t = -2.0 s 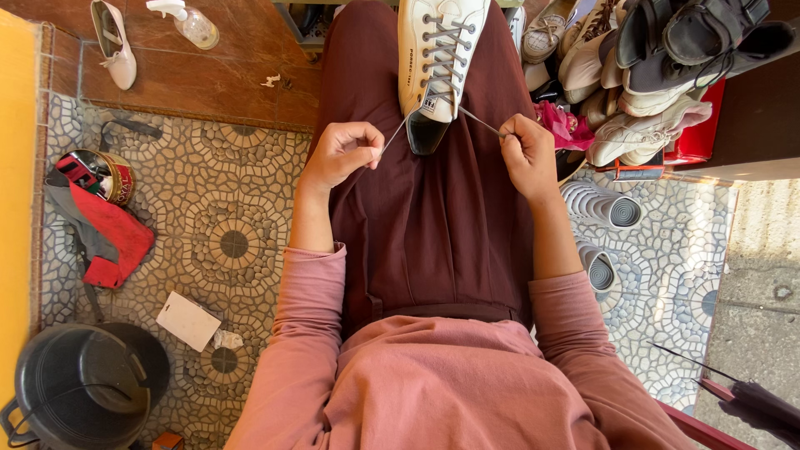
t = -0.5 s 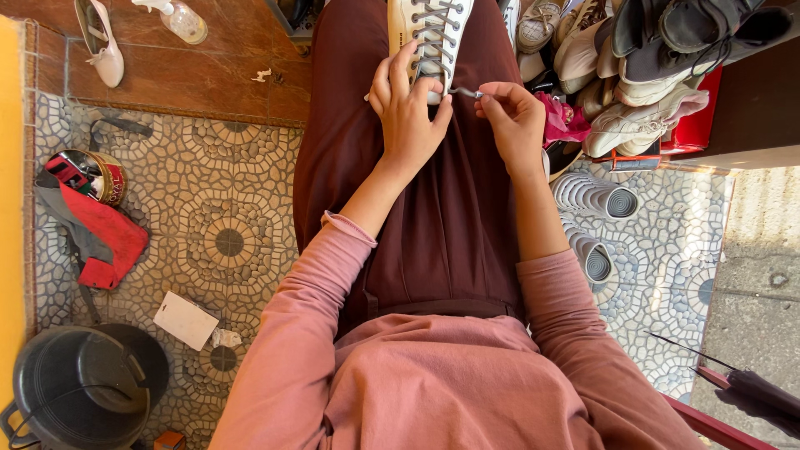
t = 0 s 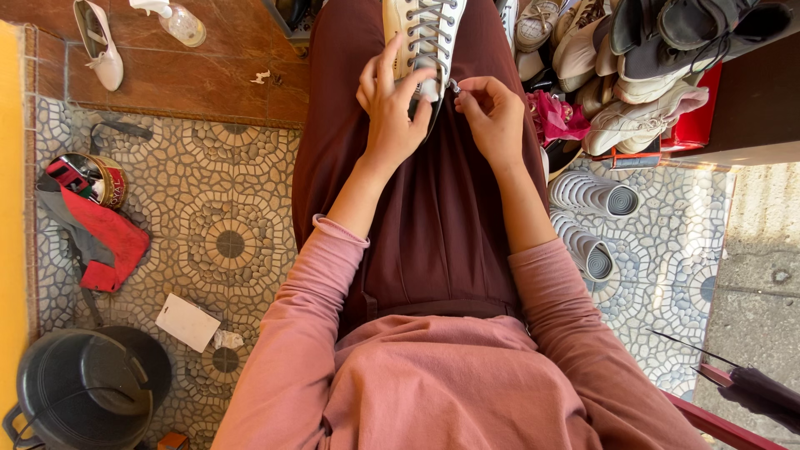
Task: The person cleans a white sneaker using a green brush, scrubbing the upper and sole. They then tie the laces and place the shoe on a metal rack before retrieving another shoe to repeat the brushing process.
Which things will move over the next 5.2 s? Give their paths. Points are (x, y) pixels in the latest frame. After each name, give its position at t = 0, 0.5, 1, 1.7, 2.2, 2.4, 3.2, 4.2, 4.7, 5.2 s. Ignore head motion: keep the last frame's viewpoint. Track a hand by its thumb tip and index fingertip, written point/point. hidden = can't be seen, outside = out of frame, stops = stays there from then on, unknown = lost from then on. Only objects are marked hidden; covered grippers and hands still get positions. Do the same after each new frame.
white sneaker with grey laces: (421, 31) (425, 34) (423, 42) (415, 42) (413, 40) (409, 41) (408, 42) (417, 37) stops
left hand: (429, 94)/(433, 77) (439, 91)/(435, 87) (423, 92)/(408, 99) (430, 99)/(426, 93) (419, 96)/(415, 94) (416, 94)/(413, 90) (409, 98)/(411, 80) (447, 97)/(450, 88) (447, 98)/(448, 89) (442, 94)/(445, 98)
right hand: (464, 93)/(462, 85) (473, 94)/(469, 89) (454, 94)/(453, 89) (442, 97)/(442, 89) (431, 92)/(432, 90) (429, 90)/(430, 87) (422, 83)/(422, 79) (458, 103)/(462, 86) (446, 101)/(450, 82) (446, 97)/(441, 79)

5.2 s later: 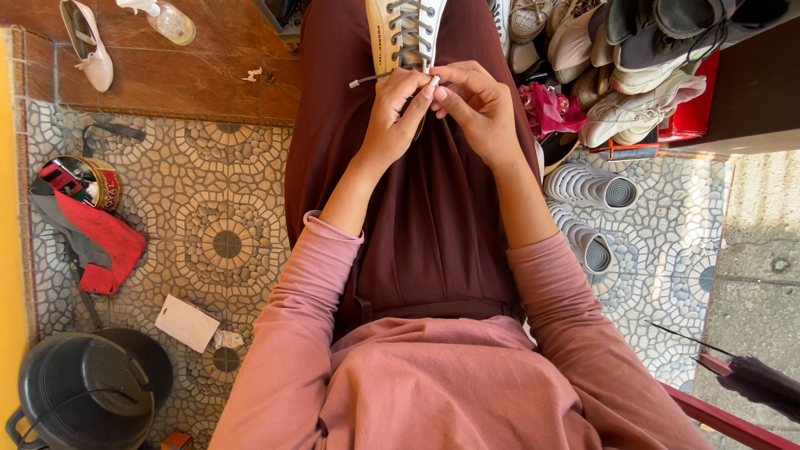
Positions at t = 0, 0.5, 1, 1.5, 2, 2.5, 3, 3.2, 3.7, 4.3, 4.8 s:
white sneaker with grey laces: (406, 30) (407, 33) (407, 31) (405, 30) (407, 34) outside outside outside outside outside outside
left hand: (434, 88)/(437, 92) (437, 95)/(438, 112) (426, 90)/(421, 107) (428, 100)/(421, 83) (395, 97)/(380, 93) (383, 35)/(371, 37) outside outside (338, 45)/(350, 44) (274, 41)/(290, 37) (406, 18)/outside
right hand: (438, 91)/(433, 73) (451, 92)/(445, 89) (446, 90)/(438, 89) (462, 83)/(459, 75) (425, 93)/(438, 86) (431, 31)/(440, 36) (424, 25)/(422, 6) (419, 28)/(418, 19) (459, 35)/(444, 65) (529, 8)/(519, 34) (403, 43)/(384, 23)

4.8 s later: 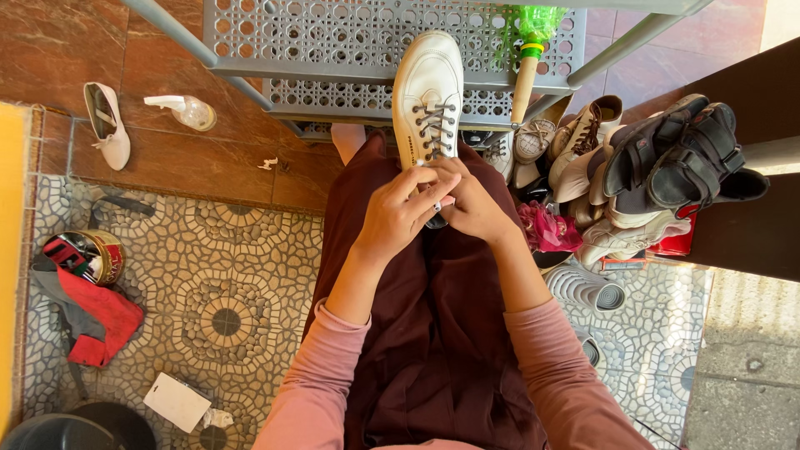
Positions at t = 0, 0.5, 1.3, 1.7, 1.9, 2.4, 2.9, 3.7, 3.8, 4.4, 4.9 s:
left hand: (449, 200)/(459, 172) (446, 204)/(450, 170) (443, 180)/(440, 174) (438, 180)/(436, 174) (436, 179)/(433, 175) (433, 176)/(429, 173) (362, 156)/(364, 162) (437, 176)/(430, 176) (436, 182)/(430, 184) (403, 183)/(399, 185) (422, 186)/(418, 185)
right hand: (439, 200)/(423, 180) (448, 195)/(445, 186) (453, 159)/(470, 141) (448, 185)/(441, 169) (443, 193)/(451, 180) (465, 178)/(468, 165) (500, 171)/(501, 165) (457, 179)/(460, 174) (458, 180)/(462, 175) (476, 182)/(479, 180) (475, 185)/(479, 187)

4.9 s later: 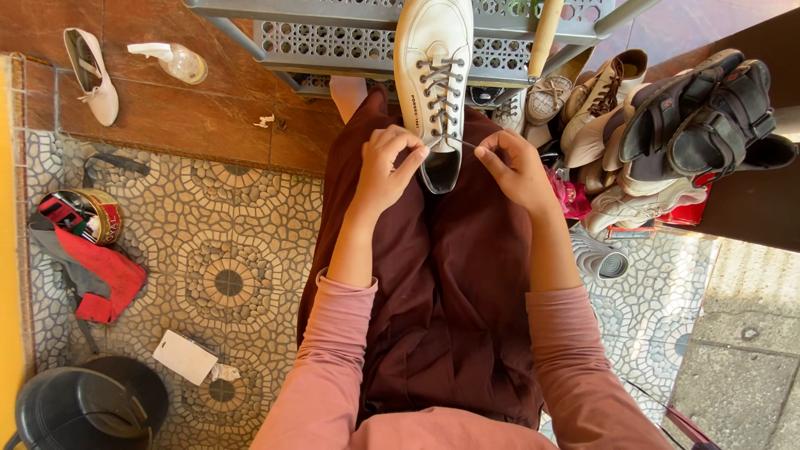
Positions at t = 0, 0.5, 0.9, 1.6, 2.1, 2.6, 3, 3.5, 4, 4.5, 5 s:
left hand: (425, 149)/(420, 148) (435, 130)/(442, 123) (446, 131)/(442, 122) (444, 127)/(438, 119) (449, 132)/(436, 128) (447, 127)/(435, 127) (446, 126)/(431, 128) (445, 122)/(431, 128) (417, 103)/(408, 111) (415, 111)/(407, 97) (424, 152)/(405, 118)
right hand: (480, 150)/(484, 152) (471, 118)/(465, 128) (457, 124)/(453, 113) (456, 134)/(446, 118) (454, 136)/(448, 125) (450, 138)/(456, 128) (451, 142)/(457, 125) (444, 143)/(455, 134) (468, 154)/(475, 152) (456, 166)/(472, 152) (447, 164)/(462, 137)

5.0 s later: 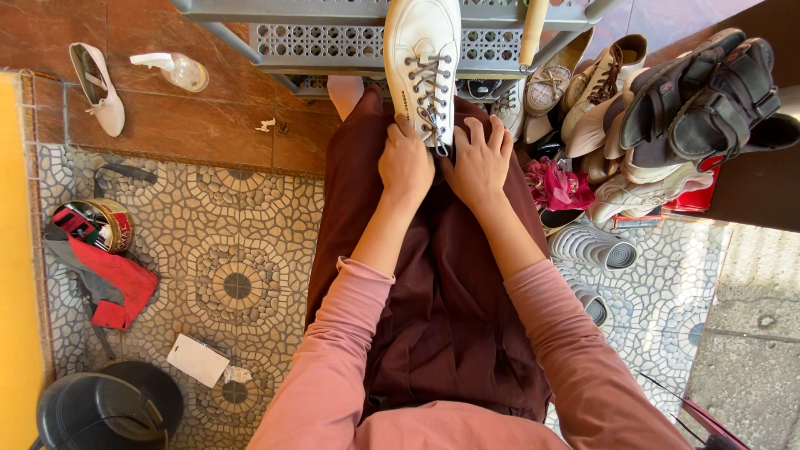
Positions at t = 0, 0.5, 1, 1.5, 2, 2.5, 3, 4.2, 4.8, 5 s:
white sneaker with grey laces: (422, 77) (384, 35) outside outside outside outside stops
white sneaker with grey laces: (509, 104) (509, 104) (509, 104) (509, 104) (509, 104) (509, 104) (509, 104) (509, 104) (435, 86) (443, 85)
left hand: (420, 148)/(399, 114) (381, 123)/(370, 93) (222, 25)/(142, 9) (228, 36)/outside (253, 41)/(189, 25) (409, 68)/(367, 21) (463, 131)/(451, 93) (449, 127)/(439, 114) (453, 115)/(447, 101) (451, 115)/(444, 107)
right hand: (443, 159)/(457, 130) (431, 127)/(425, 112) (362, 6)/(366, 17) outside outside (375, 64)/(376, 70) (420, 110)/(426, 110) (430, 122)/(430, 115) (442, 109)/(443, 103) (453, 105)/(455, 100)

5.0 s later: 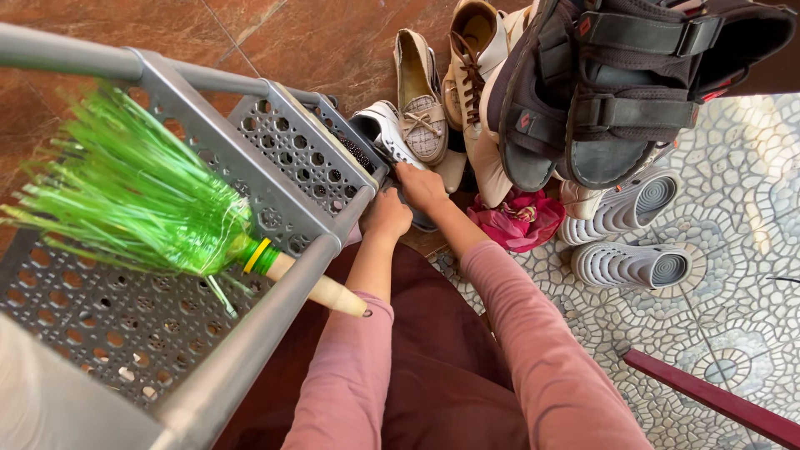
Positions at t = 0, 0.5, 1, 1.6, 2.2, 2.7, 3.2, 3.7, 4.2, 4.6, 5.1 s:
white sneaker with grey laces: (392, 143) (376, 187) outside outside hidden hidden hidden hidden hidden hidden hidden
green brush with wooden handle: (206, 231) (206, 231) (206, 231) (206, 231) (206, 231) (206, 231) (248, 185) outside outside outside outside
left hand: (401, 207)/(393, 196) (410, 206)/(398, 196) (436, 189)/(437, 170) (327, 393)/(279, 399) (319, 404)/(310, 403) (279, 337)/(305, 322) (335, 323)/(353, 311) (354, 311)/(375, 305) (329, 318)/(354, 311) (342, 319)/(359, 308) (334, 311)/(356, 301)
right hand: (404, 179)/(403, 173) (406, 166)/(416, 168) (454, 245)/(477, 253) (469, 391)/(496, 383) (316, 416)/(330, 403) (315, 163)/(303, 120) (324, 172)/(298, 164) (554, 377)/(609, 391) (581, 357)/(571, 336) (480, 417)/(505, 429) (476, 412)/(506, 427)

